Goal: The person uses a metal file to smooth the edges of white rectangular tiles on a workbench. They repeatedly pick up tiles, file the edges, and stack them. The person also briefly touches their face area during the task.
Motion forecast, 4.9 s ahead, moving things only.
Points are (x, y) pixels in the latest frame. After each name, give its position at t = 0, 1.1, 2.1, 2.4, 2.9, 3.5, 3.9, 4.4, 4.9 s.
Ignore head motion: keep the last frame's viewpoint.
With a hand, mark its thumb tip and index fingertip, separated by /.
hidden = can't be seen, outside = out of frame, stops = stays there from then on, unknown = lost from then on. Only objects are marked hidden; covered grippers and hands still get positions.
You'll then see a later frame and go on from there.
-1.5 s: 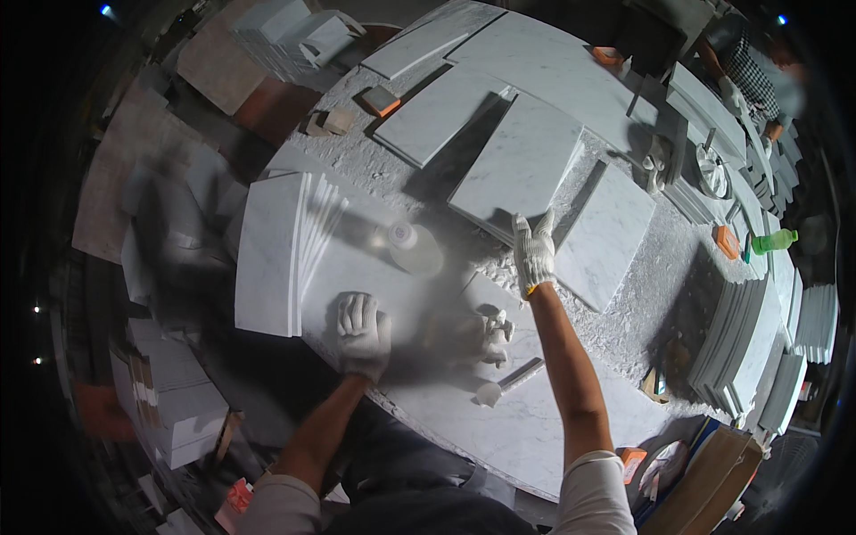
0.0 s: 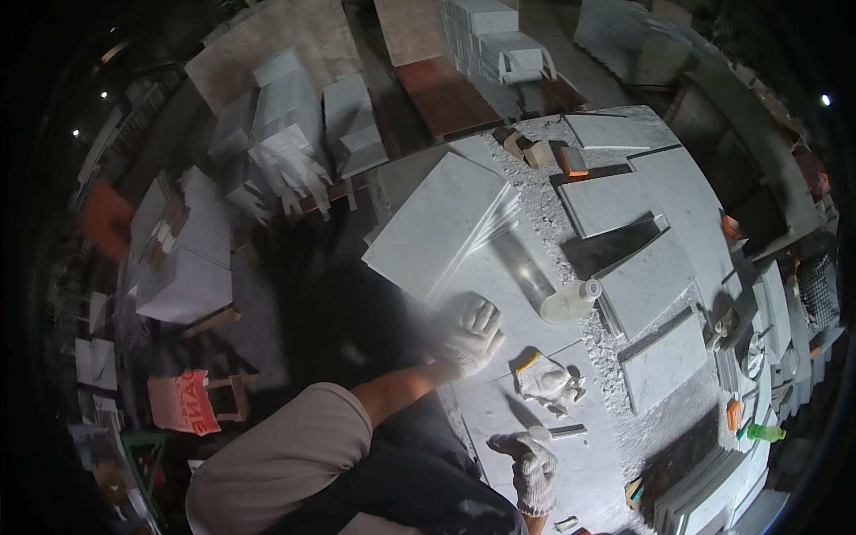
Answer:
left hand: (499, 335)/(496, 317) (395, 247)/(395, 224) (378, 236)/(392, 235) (364, 158)/(374, 134) (313, 142)/(313, 144) (305, 76)/(310, 80) (333, 21)/(345, 29) outside/(404, 4) (463, 27)/(465, 29)
right hand: (529, 463)/(509, 440) (471, 270)/(479, 268) (453, 263)/(487, 269) (445, 179)/(477, 180) (316, 134)/(312, 140) (410, 158)/(406, 160) (423, 175)/(422, 184) (431, 160)/(424, 166) (490, 99)/(488, 104)

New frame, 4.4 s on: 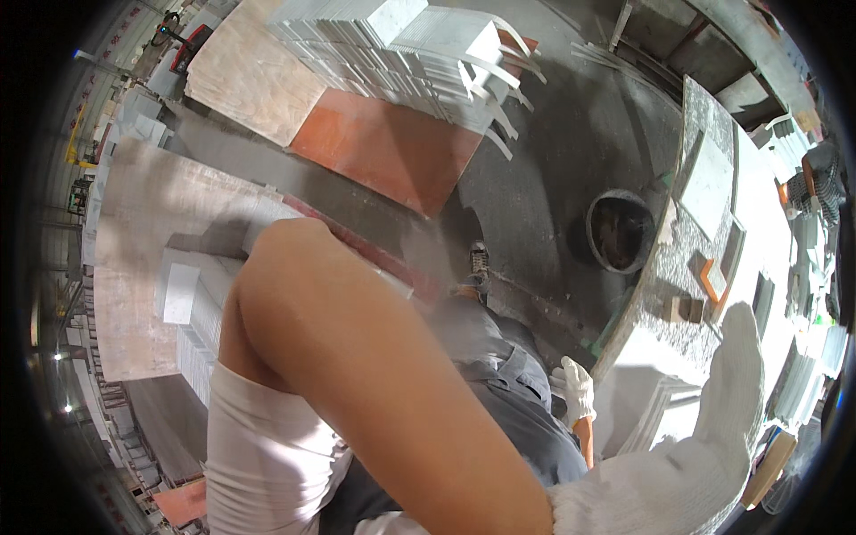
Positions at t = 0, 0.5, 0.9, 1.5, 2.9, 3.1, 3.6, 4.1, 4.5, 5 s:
left hand: (653, 524)/(669, 469) (540, 150)/(524, 140) (485, 104)/(476, 117) (462, 41)/(462, 57) (356, 27)/(352, 41) (358, 31)/(356, 44) (362, 33)/(355, 45) (362, 36)/(362, 39) (370, 33)/(377, 35) (374, 32)/(381, 34)
right hand: (568, 358)/(560, 364) (565, 206)/(559, 208) (531, 130)/(524, 132) (494, 29)/(492, 37) outside outside outside outside outside outside

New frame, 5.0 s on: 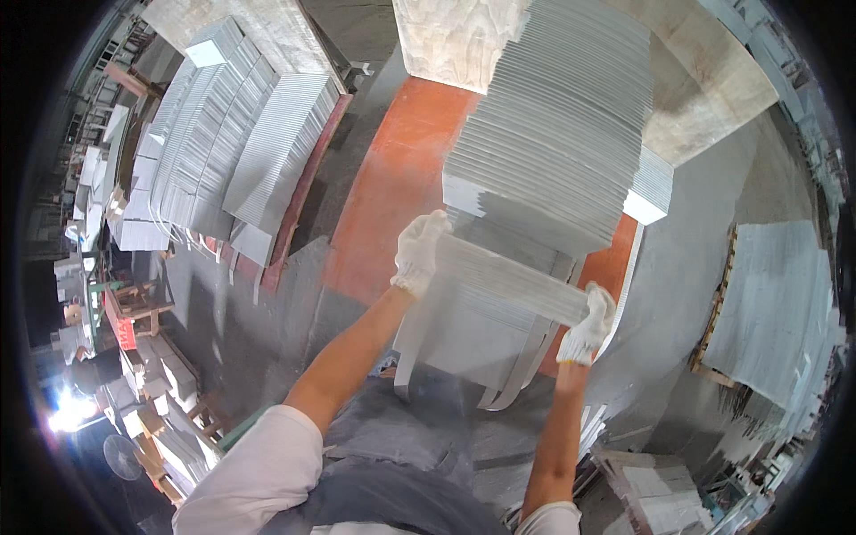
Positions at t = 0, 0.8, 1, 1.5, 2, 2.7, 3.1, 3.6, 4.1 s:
bunch of white marble tiles: (506, 284) (512, 284) (514, 283) (511, 286) (506, 286) (395, 406) (280, 414) (219, 395) (182, 359)
left hand: (438, 218)/(445, 229) (404, 208)/(439, 215) (407, 209)/(441, 216) (400, 216)/(439, 226) (410, 215)/(438, 230) (310, 361)/(332, 369) (232, 384)/(264, 386) (204, 405)/(218, 393) (184, 390)/(199, 393)
right hand: (598, 290)/(595, 283) (590, 302)/(575, 285) (574, 297)/(567, 277) (574, 294)/(566, 279) (582, 297)/(573, 290) (492, 395)/(480, 386) (399, 388)/(386, 381) (296, 327)/(297, 332) (217, 274)/(224, 283)

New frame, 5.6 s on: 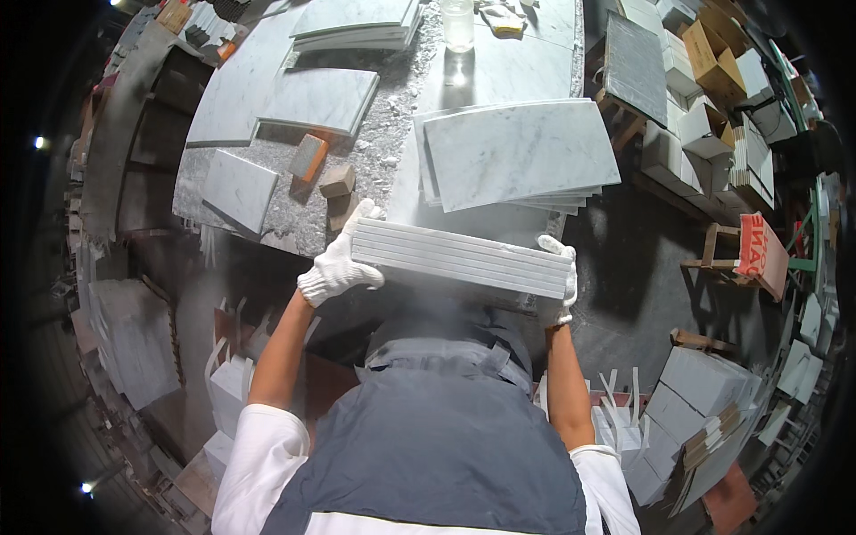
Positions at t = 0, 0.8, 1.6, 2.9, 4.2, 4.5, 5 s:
bunch of white marble tiles: (459, 259) (465, 263) (460, 263) (461, 262) (700, 249) (710, 184) (713, 87)
left hand: (380, 271)/(369, 204) (334, 205)/(373, 183) (306, 211)/(339, 197) (390, 257)/(391, 231) (657, 244)/(625, 209) (657, 190)/(632, 144) (668, 121)/(634, 85)
right hand: (566, 256)/(546, 239) (544, 248)/(546, 225) (576, 270)/(583, 248) (535, 260)/(533, 251) (677, 285)/(677, 271) (699, 247)/(699, 236) (715, 141)/(707, 133)

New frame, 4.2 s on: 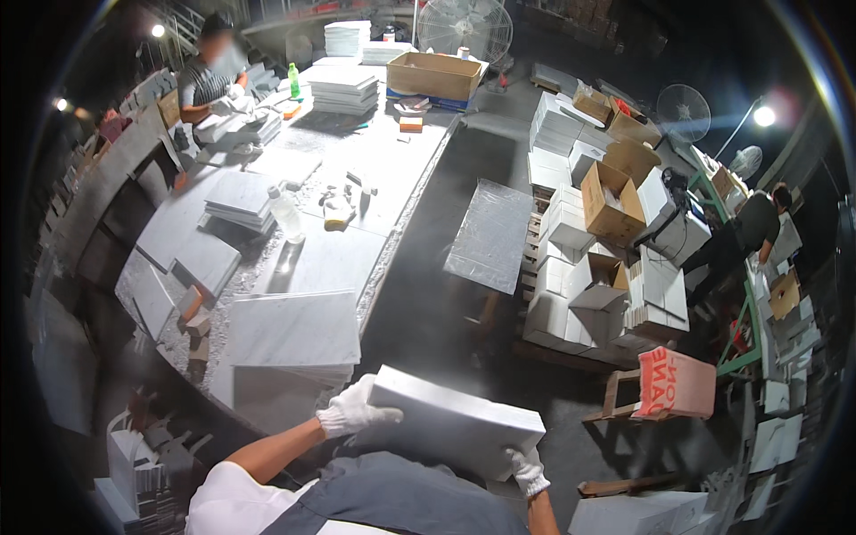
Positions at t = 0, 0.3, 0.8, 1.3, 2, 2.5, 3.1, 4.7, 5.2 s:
bunch of white marble tiles: (452, 423) (472, 367) (492, 270) (487, 232) (437, 174) (408, 169) (404, 182) (402, 163) (402, 163)
left hand: (402, 417)/(386, 385) (415, 367)/(401, 325) (445, 297)/(420, 266) (450, 239)/(426, 223) (415, 151)/(410, 160) (388, 146)/(381, 156) (386, 152)/(366, 162) (444, 343)/(425, 348) (381, 511)/(371, 515)
right hand: (503, 453)/(507, 439) (528, 413)/(533, 401) (540, 299)/(537, 293) (535, 271)/(534, 260) (477, 207)/(479, 236) (436, 191)/(439, 218) (431, 215)/(431, 212) (455, 307)/(451, 312) (344, 474)/(340, 471)

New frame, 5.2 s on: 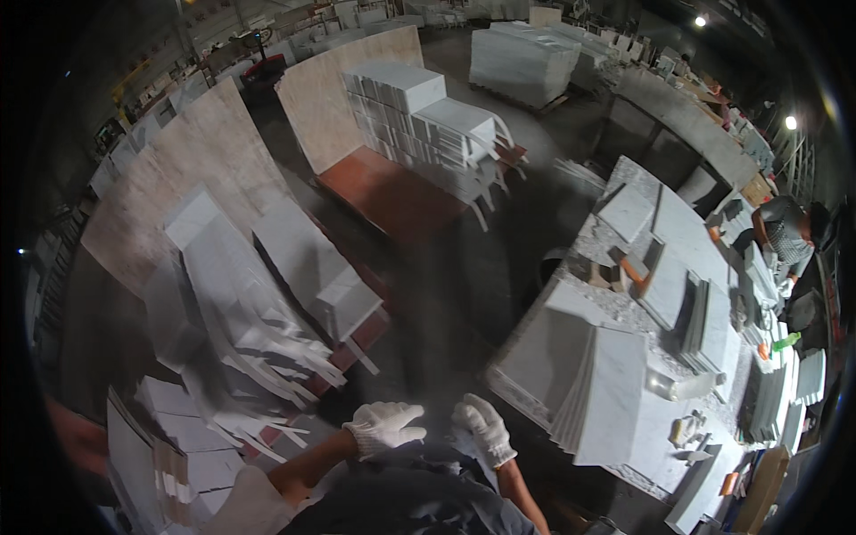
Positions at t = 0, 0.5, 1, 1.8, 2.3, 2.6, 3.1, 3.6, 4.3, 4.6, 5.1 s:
left hand: (421, 433)/(415, 415) (407, 351)/(403, 340) (460, 300)/(459, 294) (458, 146)/(453, 149) (445, 126)/(442, 132) (414, 105)/(404, 114) (397, 97)/(390, 105) (399, 97)/(394, 104) (399, 99)/(393, 105) (401, 99)/(399, 105) (406, 104)/(409, 107)
right hand: (467, 408)/(466, 398) (475, 346)/(481, 338) (475, 348)/(479, 344) (512, 238)/(511, 246) (497, 139)/(497, 145) (458, 95)/(459, 97) (432, 78)/(437, 84) (436, 82)/(439, 86) stops

